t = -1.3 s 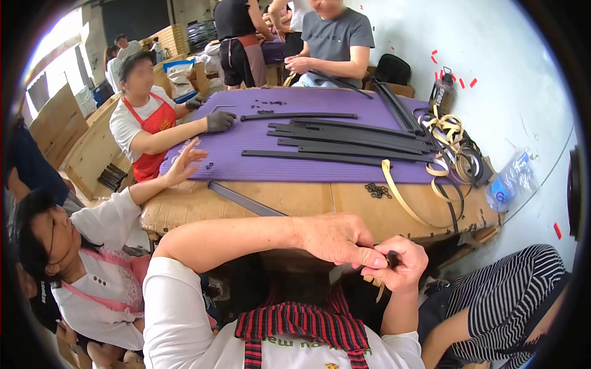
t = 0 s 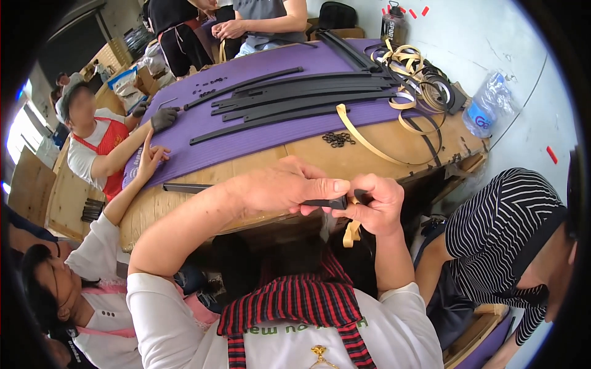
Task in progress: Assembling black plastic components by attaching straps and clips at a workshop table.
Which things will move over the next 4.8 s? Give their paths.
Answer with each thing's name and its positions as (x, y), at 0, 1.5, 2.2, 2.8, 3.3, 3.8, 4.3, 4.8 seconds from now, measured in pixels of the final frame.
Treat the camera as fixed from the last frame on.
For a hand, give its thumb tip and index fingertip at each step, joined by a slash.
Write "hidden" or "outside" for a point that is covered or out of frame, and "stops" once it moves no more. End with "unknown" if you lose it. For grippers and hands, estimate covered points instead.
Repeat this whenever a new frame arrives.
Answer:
long black plastic bar with end cap: (211, 189) (237, 183) (232, 179) (234, 178) (235, 169) (208, 175) (183, 186) (184, 190)
black strap with yellow backing: (352, 232) (351, 238) (355, 223) (350, 222) (344, 217) (342, 220) (358, 217) (359, 220)
left hand: (353, 185)/(330, 214) (305, 188)/(291, 182) (302, 179)/(289, 177) (296, 178)/(286, 176) (289, 158)/(274, 175) (286, 167)/(277, 179) (240, 167)/(238, 166) (231, 175)/(226, 165)
right hand: (337, 208)/(347, 196) (337, 174)/(341, 178) (332, 162)/(336, 170) (331, 151)/(334, 166) (323, 170)/(334, 166) (329, 174)/(338, 165) (345, 148)/(349, 149) (341, 152)/(344, 153)

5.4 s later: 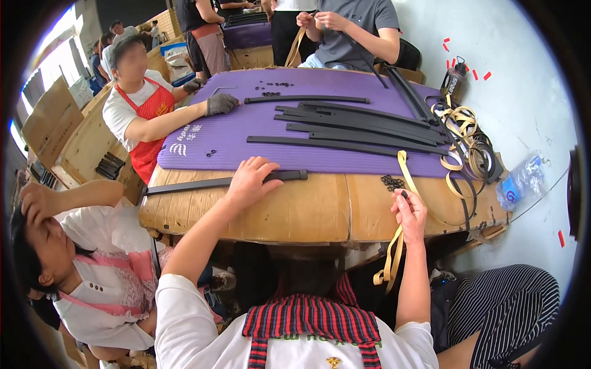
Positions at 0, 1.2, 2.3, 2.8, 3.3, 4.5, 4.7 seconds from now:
black strap with yellow backing: (388, 266) (339, 256) (362, 243) (349, 257) (332, 267) (349, 251) (349, 245)
left hand: (279, 183)/(277, 171) (352, 222)/(359, 215) (353, 233)/(353, 216) (357, 235)/(363, 217) (350, 255)/(351, 256) (350, 274)/(367, 244) (349, 269)/(369, 244)
right hand: (398, 197)/(396, 192) (363, 241)/(363, 215) (344, 248)/(362, 214) (341, 253)/(359, 215) (365, 257)/(375, 214) (365, 256)/(355, 246) (367, 253)/(360, 256)

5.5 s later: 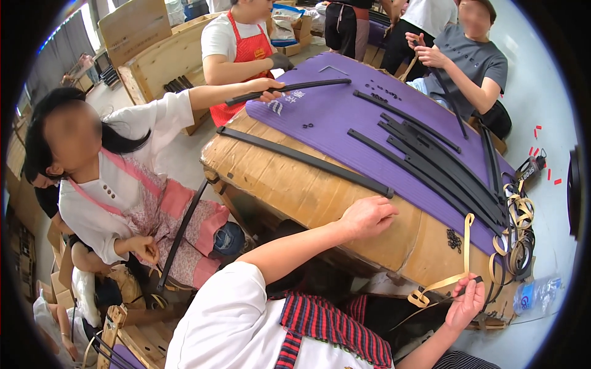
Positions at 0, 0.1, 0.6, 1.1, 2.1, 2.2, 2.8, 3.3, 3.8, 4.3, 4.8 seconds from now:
black strap with yellow backing: (427, 292) (427, 293) (421, 291) (420, 287) (417, 287) stops
long black plastic bar with end cap: (445, 92) (445, 92) (445, 92) (445, 92) (445, 92) (445, 92) (445, 92) (445, 92) (445, 92) (445, 92) (465, 149)
left hand: (390, 220)/(394, 213) (389, 220)/(391, 214) (388, 221)/(391, 216) (388, 219)/(390, 213) (385, 218)/(387, 214) (385, 220)/(386, 216) (386, 222)/(388, 218) (385, 223)/(387, 220) (428, 180)/(433, 173) (440, 134)/(449, 125) (420, 143)/(420, 134)
right hand: (474, 281)/(470, 275) (466, 274)/(462, 269) (450, 246)/(445, 241) (439, 233)/(432, 235) (434, 237)/(427, 237) (434, 238)/(427, 238) (434, 239)/(428, 239) (436, 240)/(428, 240) (432, 239)/(424, 240) (424, 242)/(418, 244) (426, 240)/(419, 241)

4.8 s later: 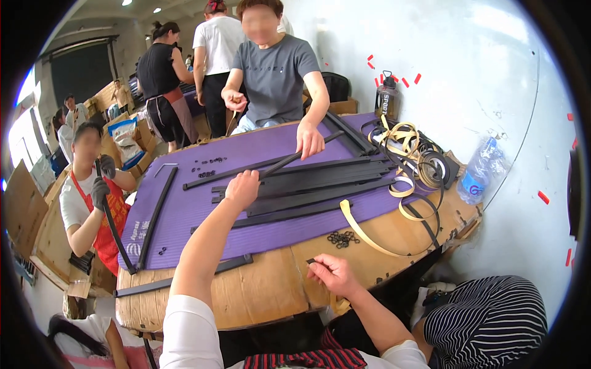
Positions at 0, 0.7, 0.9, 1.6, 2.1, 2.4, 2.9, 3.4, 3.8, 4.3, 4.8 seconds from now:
black strap with yellow backing: (338, 303) (346, 292) (382, 276) (371, 270) (363, 303) (363, 308) (325, 306) (339, 301) (340, 302) (337, 306) (339, 349)
long black plastic bar with end cap: (292, 158) (281, 202) (301, 297) (184, 348) (192, 351) (203, 362) (234, 364) (300, 357) (306, 346) stops
left hand: (259, 185)/(253, 178) (213, 251)/(204, 240) (215, 296)/(206, 285) (179, 304)/(140, 291) (143, 309)/(144, 295) (138, 312)/(151, 309) (228, 363)/(240, 359) (311, 343)/(320, 350) (318, 344)/(323, 336) (325, 350)/(319, 337) (318, 351)/(312, 339)
right hand: (313, 265)/(310, 269) (361, 226)/(358, 229) (400, 201)/(393, 200) (376, 295)/(373, 286) (342, 346)/(339, 340) (337, 357)/(333, 350) (324, 344)/(315, 344) (340, 340)/(331, 342) (342, 342)/(334, 345) (329, 350)/(330, 347) (336, 365)/(337, 332)

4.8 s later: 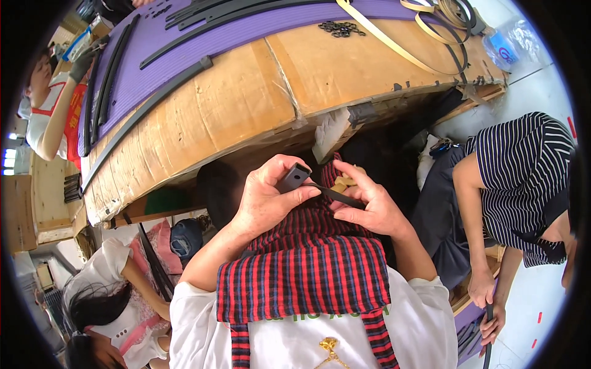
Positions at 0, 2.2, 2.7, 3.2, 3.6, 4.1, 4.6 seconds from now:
black strap with yellow backing: (343, 189) (342, 189) (335, 183) (325, 197) (331, 193) (329, 185) (323, 179)
long black plastic bar with end cap: (293, 179) (313, 189) (311, 197) (305, 199) (296, 200) (295, 200) (283, 200)
left hand: (313, 191)/(304, 170) (310, 179)/(319, 179) (306, 174)/(316, 177) (317, 216)/(311, 188) (303, 214)/(300, 188) (299, 215)/(303, 194) (300, 233)/(288, 180)
right hand: (338, 214)/(338, 164) (333, 201)/(329, 212) (323, 198)/(325, 201) (321, 202)/(324, 200) (320, 202)/(328, 205) (318, 190)/(322, 196) (308, 198)/(317, 196)

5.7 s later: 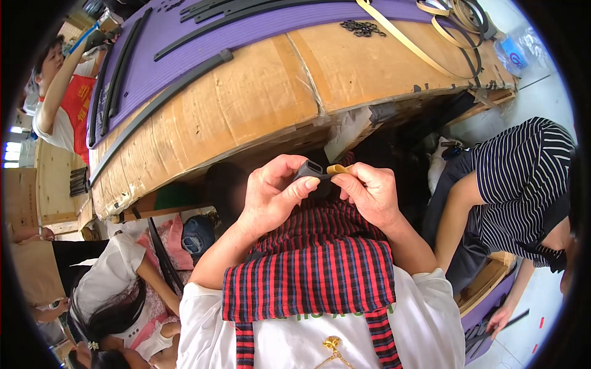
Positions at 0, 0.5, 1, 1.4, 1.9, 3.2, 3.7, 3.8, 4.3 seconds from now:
black strap with yellow backing: (336, 171) (332, 176) (331, 181) (329, 184) (319, 182) hidden hidden hidden hidden
long black plastic bar with end cap: (309, 172) (306, 168) (309, 176) (318, 178) (308, 177) (352, 178) (335, 149) (336, 145) (273, 223)
left hand: (315, 182)/(312, 166) (311, 175)/(311, 164) (317, 186)/(314, 168) (318, 184)/(322, 171) (312, 186)/(312, 172) (355, 194)/(347, 177) (339, 168)/(328, 157) (339, 168)/(328, 157) (345, 179)/(334, 164)
right hand: (334, 177)/(342, 185) (332, 189)/(330, 149) (327, 189)/(322, 170) (333, 189)/(334, 187) (321, 188)/(326, 187) (365, 168)/(359, 169) (339, 139)/(334, 143) (339, 137)/(334, 142) (356, 153)/(352, 159)

